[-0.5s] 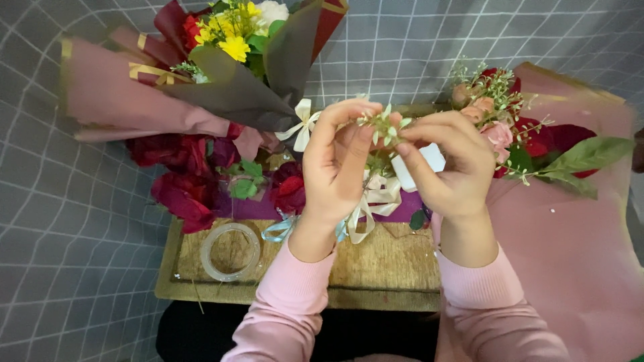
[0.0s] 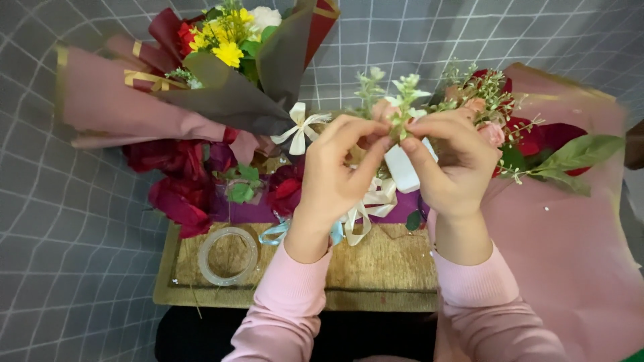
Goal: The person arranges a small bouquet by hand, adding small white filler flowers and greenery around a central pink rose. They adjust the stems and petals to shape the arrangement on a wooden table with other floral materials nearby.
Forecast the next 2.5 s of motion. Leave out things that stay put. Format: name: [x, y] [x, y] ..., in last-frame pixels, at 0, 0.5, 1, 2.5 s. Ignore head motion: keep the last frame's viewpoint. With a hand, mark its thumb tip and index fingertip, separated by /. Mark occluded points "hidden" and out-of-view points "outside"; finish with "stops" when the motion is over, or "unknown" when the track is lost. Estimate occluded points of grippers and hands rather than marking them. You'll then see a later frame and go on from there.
green filler sprig with white tips: [402, 113] [397, 125] [405, 132] [401, 121]
right hand: [402, 134]/[410, 126] [407, 134]/[410, 126] [393, 142]/[399, 140] [407, 126]/[406, 126]

